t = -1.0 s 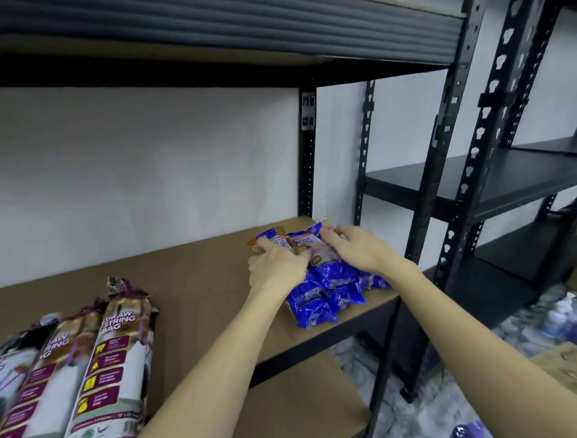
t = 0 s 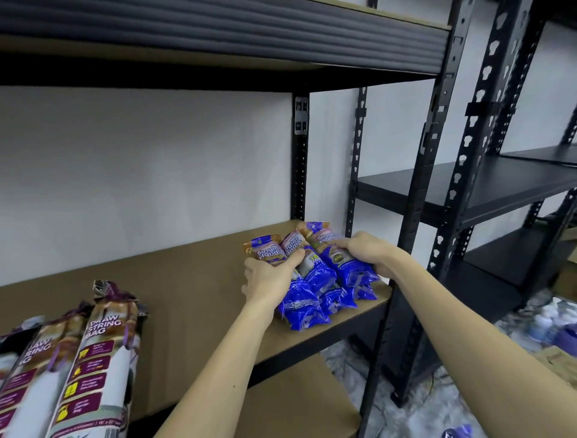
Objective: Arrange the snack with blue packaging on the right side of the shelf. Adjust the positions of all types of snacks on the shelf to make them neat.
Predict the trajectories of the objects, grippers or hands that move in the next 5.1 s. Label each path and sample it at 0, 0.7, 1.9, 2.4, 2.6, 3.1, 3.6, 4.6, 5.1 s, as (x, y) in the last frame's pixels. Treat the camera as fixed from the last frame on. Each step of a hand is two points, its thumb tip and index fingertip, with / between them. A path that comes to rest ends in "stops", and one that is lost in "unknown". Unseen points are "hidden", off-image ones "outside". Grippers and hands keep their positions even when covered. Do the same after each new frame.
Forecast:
bunch of blue packets: (313, 274) (321, 273) (251, 301) (241, 303) (236, 306) (244, 304) stops
bunch of white and purple drawstring bag packs: (68, 372) (68, 372) (68, 372) (68, 372) (68, 372) (68, 372) (68, 372) (68, 372) (98, 362)
left hand: (310, 246)/(262, 259) (294, 249)/(294, 252) (220, 287)/(201, 280) (238, 281)/(184, 279) (231, 285)/(179, 281) (241, 284)/(184, 281) (231, 274)/(186, 277) (209, 271)/(163, 270) outside
right hand: (333, 244)/(339, 251) (325, 249)/(337, 253) (247, 272)/(278, 253) (233, 277)/(246, 258) (235, 267)/(242, 266) (263, 267)/(264, 263) (263, 259)/(274, 265) (242, 251)/(273, 249) outside/(24, 382)

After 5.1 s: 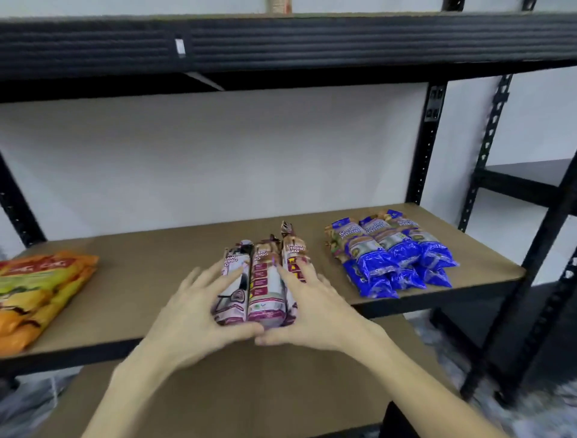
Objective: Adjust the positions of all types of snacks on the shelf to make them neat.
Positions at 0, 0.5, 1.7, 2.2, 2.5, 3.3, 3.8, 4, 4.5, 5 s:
bunch of white and purple drawstring bag packs: (264, 282) (270, 281) (273, 272) (297, 267) stops
bunch of orange and yellow packets: (32, 294) (32, 294) (32, 294) (32, 294) (32, 294) (75, 293) (147, 286) (155, 286) (156, 284) (151, 285)
left hand: (264, 328)/(248, 263) (268, 323)/(259, 269) (268, 308)/(259, 261) (73, 274)/(84, 248) outside outside/(5, 284) (77, 301)/(95, 275) (88, 299)/(104, 272) (107, 291)/(107, 271) (109, 286)/(104, 263)
right hand: (258, 340)/(277, 262) (271, 333)/(270, 267) (265, 316)/(272, 257) (73, 335)/(125, 241) outside outside/(11, 290) (81, 337)/(111, 281) (98, 335)/(125, 279) (104, 333)/(128, 278) (93, 337)/(124, 270)

